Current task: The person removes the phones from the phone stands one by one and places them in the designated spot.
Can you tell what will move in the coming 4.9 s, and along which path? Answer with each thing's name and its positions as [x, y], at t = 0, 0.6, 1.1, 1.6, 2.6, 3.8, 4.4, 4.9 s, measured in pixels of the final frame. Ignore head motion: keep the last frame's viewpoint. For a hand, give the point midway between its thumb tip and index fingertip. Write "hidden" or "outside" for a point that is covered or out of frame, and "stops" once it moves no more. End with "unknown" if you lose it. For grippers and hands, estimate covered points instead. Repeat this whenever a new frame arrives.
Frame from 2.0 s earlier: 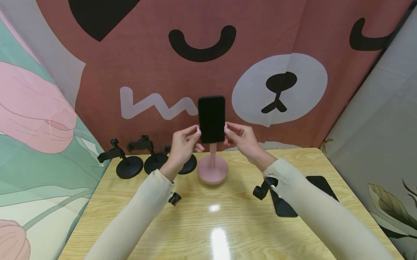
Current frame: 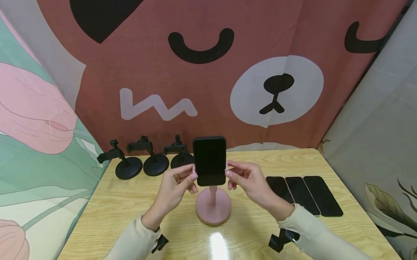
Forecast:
right hand: [227, 168] [225, 173] [225, 174] [226, 172] [206, 149] [182, 157] [184, 160] [187, 155]

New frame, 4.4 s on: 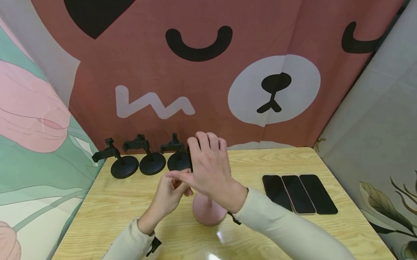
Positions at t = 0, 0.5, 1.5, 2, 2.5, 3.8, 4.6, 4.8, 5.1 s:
right hand: [182, 159] [185, 155] [191, 150] [194, 149] [195, 151] [196, 154] stops

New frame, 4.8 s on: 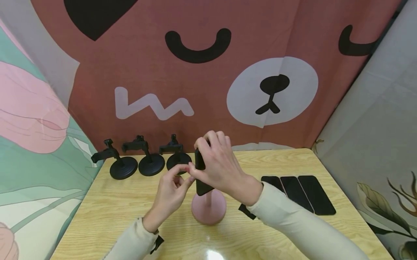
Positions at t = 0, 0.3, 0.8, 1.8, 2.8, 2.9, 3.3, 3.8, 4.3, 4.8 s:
black smartphone: [207, 166] [208, 166] [207, 168] [207, 168] [225, 163] [227, 163] [237, 165] [247, 170] [250, 175] [250, 180]
right hand: [196, 156] [195, 155] [193, 158] [193, 156] [211, 149] [213, 149] [224, 151] [235, 156] [238, 163] [237, 167]

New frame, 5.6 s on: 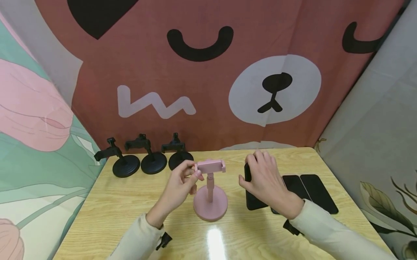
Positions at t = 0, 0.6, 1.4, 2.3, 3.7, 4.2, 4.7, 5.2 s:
pink phone stand: [210, 191] [210, 189] [210, 173] [210, 156] [211, 148] stops
black smartphone: [258, 184] [258, 185] [260, 180] [265, 176] [264, 179] [263, 181] [262, 185] [261, 185]
left hand: [202, 170] [202, 169] [199, 152] [202, 133] [203, 121] [202, 123] stops
right hand: [246, 173] [246, 174] [249, 169] [256, 166] [254, 168] [252, 170] [251, 172] [249, 172]

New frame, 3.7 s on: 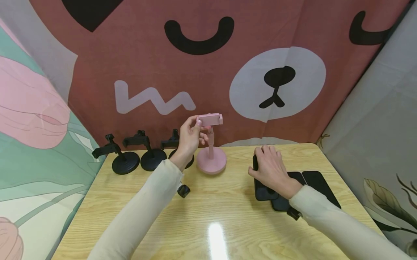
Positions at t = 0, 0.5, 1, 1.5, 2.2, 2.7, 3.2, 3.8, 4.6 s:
black smartphone: [266, 176] [264, 179] [263, 182] [262, 182] [260, 186] stops
right hand: [255, 165] [253, 167] [252, 170] [250, 170] [249, 174] stops

